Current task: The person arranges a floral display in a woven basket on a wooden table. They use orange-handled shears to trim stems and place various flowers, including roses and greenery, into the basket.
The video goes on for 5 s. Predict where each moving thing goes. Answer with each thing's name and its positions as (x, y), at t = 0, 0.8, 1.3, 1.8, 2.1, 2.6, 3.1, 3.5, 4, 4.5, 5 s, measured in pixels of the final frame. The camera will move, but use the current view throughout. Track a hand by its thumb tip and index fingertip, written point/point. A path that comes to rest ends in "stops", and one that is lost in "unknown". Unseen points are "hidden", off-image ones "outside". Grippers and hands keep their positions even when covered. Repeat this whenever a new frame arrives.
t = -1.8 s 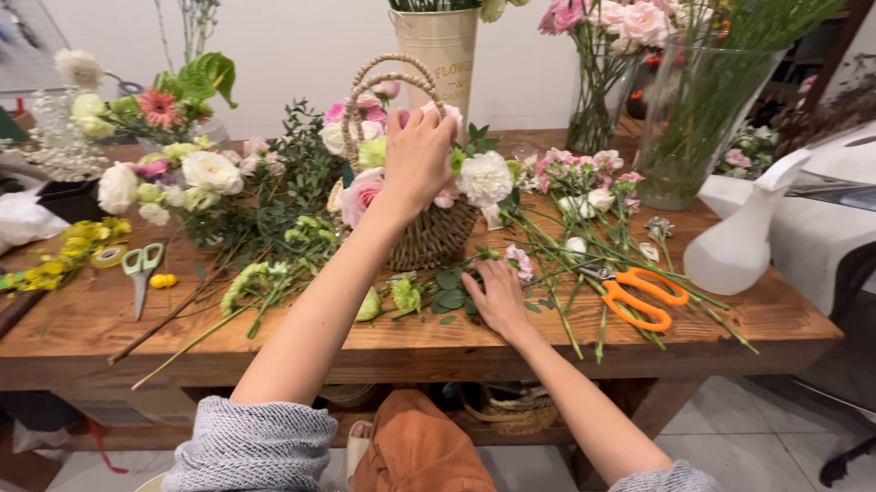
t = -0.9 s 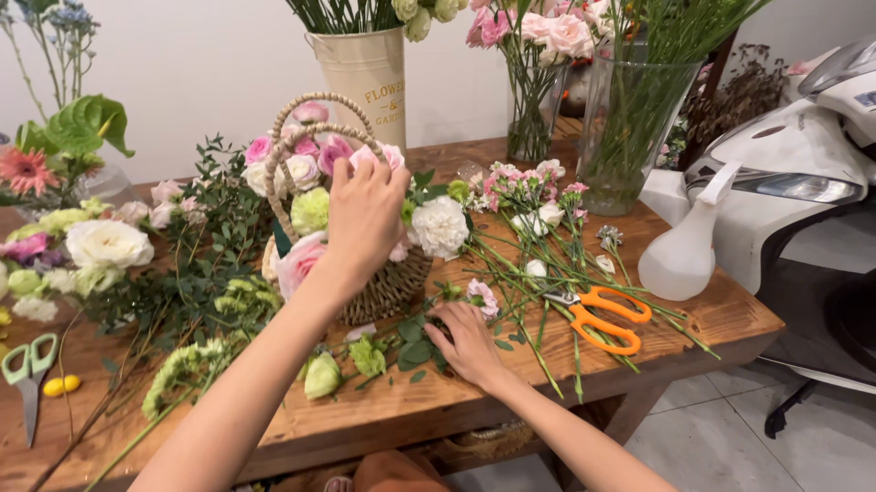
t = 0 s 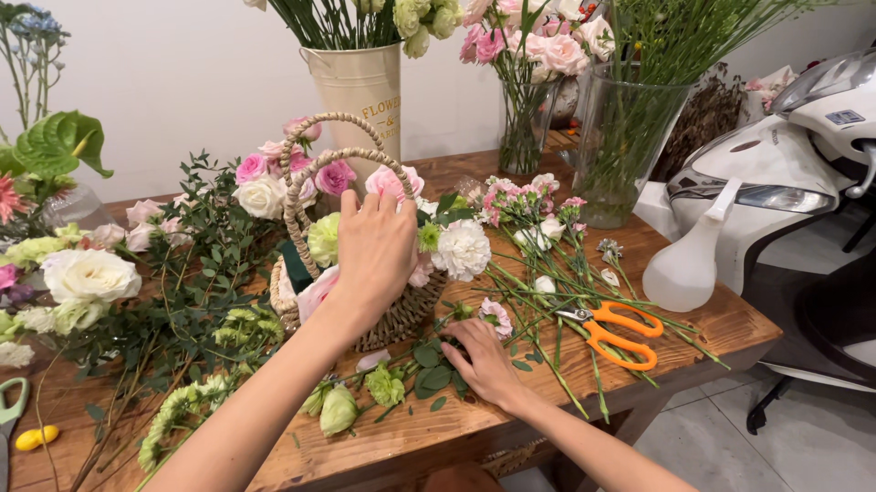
left hand: (404, 232)/(402, 224) (411, 226)/(418, 207) (411, 212)/(419, 177) (484, 368)/(495, 347) (465, 351)/(477, 342) (398, 226)/(395, 209) (402, 221)/(399, 207) (393, 218)/(391, 207) (274, 355)/(265, 338) (340, 348)/(290, 322) (264, 374)/(258, 364)
right hand: (445, 346)/(442, 337) (445, 352)/(442, 339) (446, 350)/(443, 338) (450, 390)/(458, 339) (456, 365)/(456, 368) (460, 351)/(455, 367) (461, 350)/(456, 365) (461, 351)/(456, 365) (483, 349)/(482, 337) (471, 375)/(481, 344) (514, 325)/(510, 321)

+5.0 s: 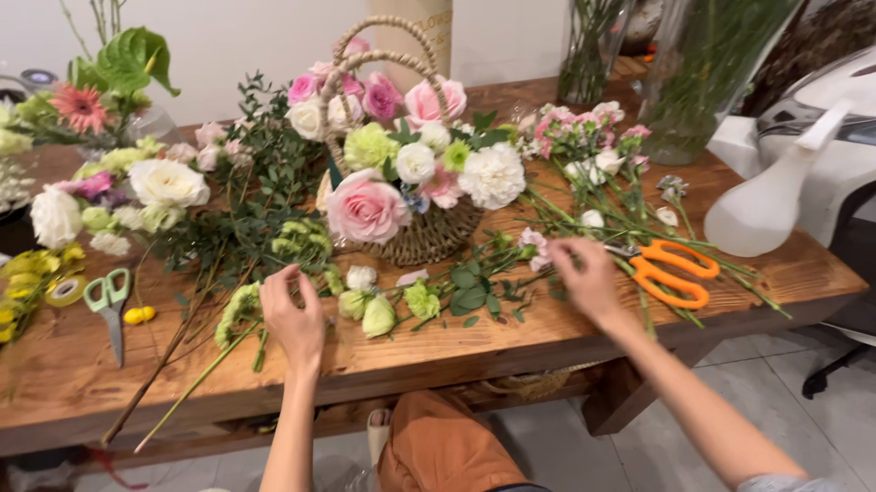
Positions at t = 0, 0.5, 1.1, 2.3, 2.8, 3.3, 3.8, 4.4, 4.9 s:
bright green carnation: (422, 299) (422, 299) (422, 266) (466, 55) (463, 63) stops
left hand: (306, 278)/(301, 268) (289, 291)/(288, 283) stops
right hand: (544, 252)/(541, 247) (458, 285)/(452, 282) (446, 253)/(440, 244) (468, 102)/(461, 80) (459, 116)/(456, 105) (455, 122)/(453, 110) stops

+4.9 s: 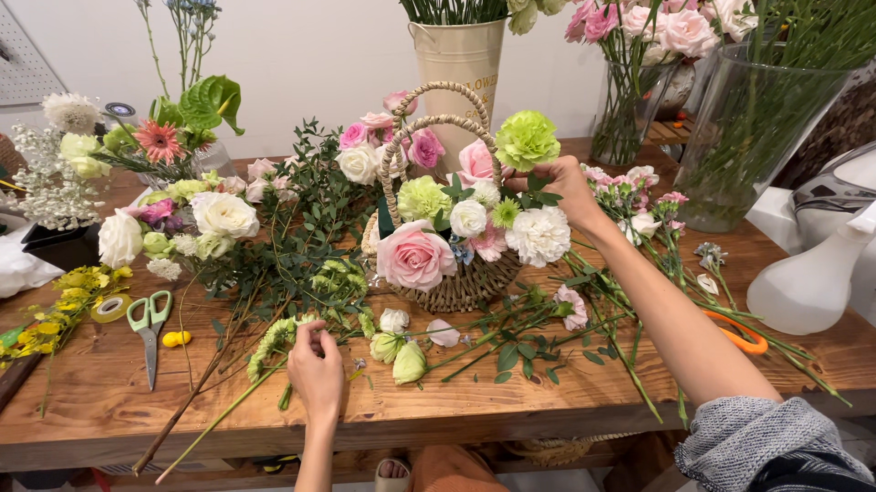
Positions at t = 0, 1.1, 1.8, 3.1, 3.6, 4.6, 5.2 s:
bright green carnation: (527, 141) (522, 152) (520, 157) (519, 163) (520, 166) (521, 165) (555, 120)
right hand: (507, 190)/(507, 179) (516, 188)/(521, 201) (523, 194)/(523, 198) (512, 191)/(507, 181) (516, 192)/(512, 184) (498, 200)/(503, 196) (514, 171)/(517, 165)

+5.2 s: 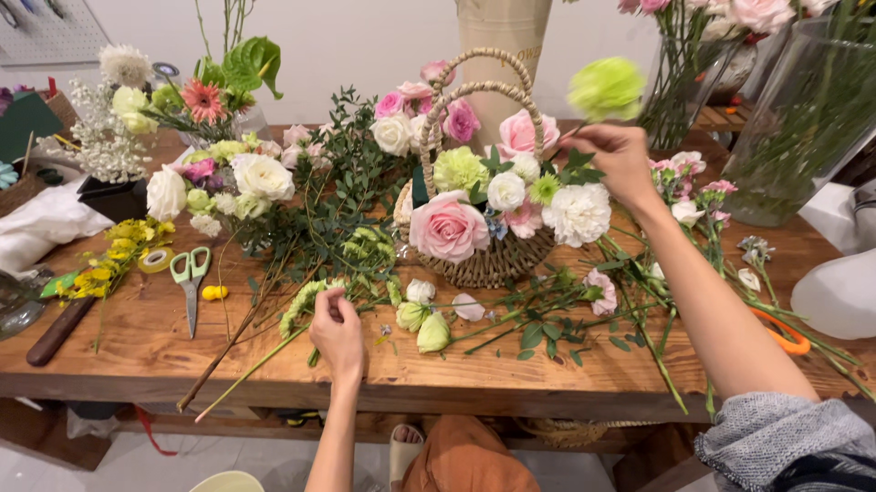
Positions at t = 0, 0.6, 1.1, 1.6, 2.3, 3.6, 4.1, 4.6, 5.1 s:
bright green carnation: (606, 90) (776, 150) (441, 272) (402, 252) (386, 235) (516, 275) (550, 276) (592, 281) (568, 282)
pale yellow-green carnation: (227, 149) (227, 149) (227, 149) (227, 149) (234, 151) (399, 271) (487, 260) (432, 274) (494, 327)
left hand: (344, 304)/(347, 295) (334, 302)/(339, 292) (193, 314)/(196, 300) (198, 219)/(199, 206) (242, 164)/(216, 166) (430, 303)/(429, 311) (513, 298)/(509, 307) (478, 291)/(483, 286) (528, 337)/(538, 343)
right hand: (557, 144)/(561, 137) (701, 179)/(693, 190) (450, 327)/(436, 326) (407, 309)/(398, 303) (386, 284)/(374, 284) (484, 338)/(468, 321) (536, 338)/(520, 323) (622, 330)/(615, 315) (638, 315)/(631, 304)

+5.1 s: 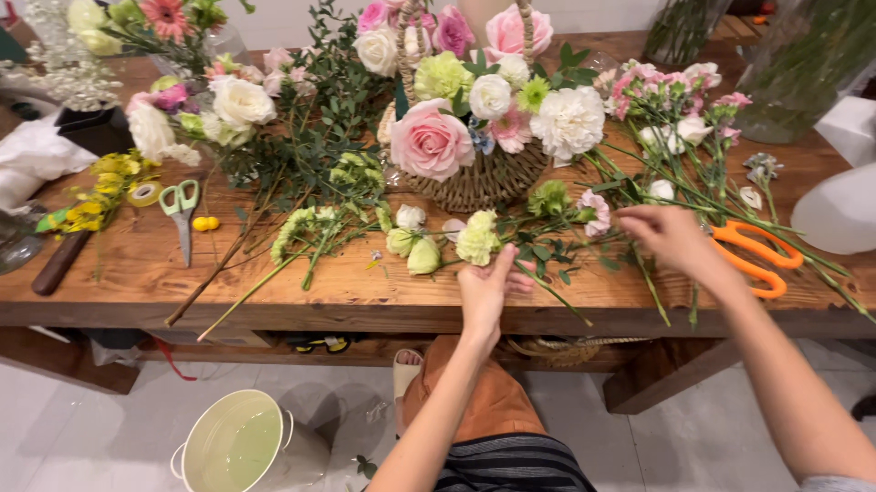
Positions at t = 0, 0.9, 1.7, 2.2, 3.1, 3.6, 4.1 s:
pale yellow-green carnation: (478, 238) (523, 208) (550, 252) (576, 221) (643, 219) (640, 213) (628, 208)
orange-handled shears: (746, 251) (770, 233) (712, 318) (746, 269) (746, 234) stops
left hand: (509, 245)/(520, 252) (551, 220)/(556, 237) (588, 244)/(603, 251) (607, 239)/(609, 255) (617, 214)/(616, 212) (619, 217)/(612, 222) (591, 208)/(605, 223)
right hand: (623, 224)/(618, 215) (763, 250)/(763, 219) (689, 284)/(656, 329) (704, 272)/(715, 268) (638, 235)/(641, 214) (645, 217)/(642, 222) (643, 212)/(642, 214)

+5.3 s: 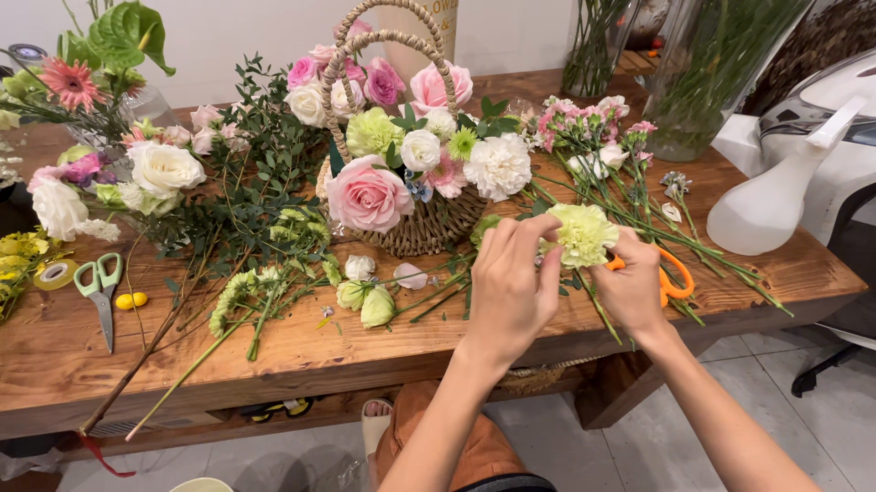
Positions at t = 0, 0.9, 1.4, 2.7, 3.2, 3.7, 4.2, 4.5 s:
pale yellow-green carnation: (580, 235) (566, 230) (560, 233) (564, 240) (562, 221) (560, 242) (575, 243) (580, 239)
left hand: (552, 248)/(561, 225) (522, 243)/(518, 221) (534, 248)/(526, 224) (535, 251)/(545, 227) (525, 254)/(509, 237) (533, 232)/(533, 198) (488, 208)/(482, 186) (556, 251)/(537, 218)
right hand: (578, 249)/(576, 239) (574, 235)/(578, 248) (563, 235)/(566, 246) (563, 242)/(563, 244) (569, 226)/(568, 223) (562, 250)/(559, 244) stops

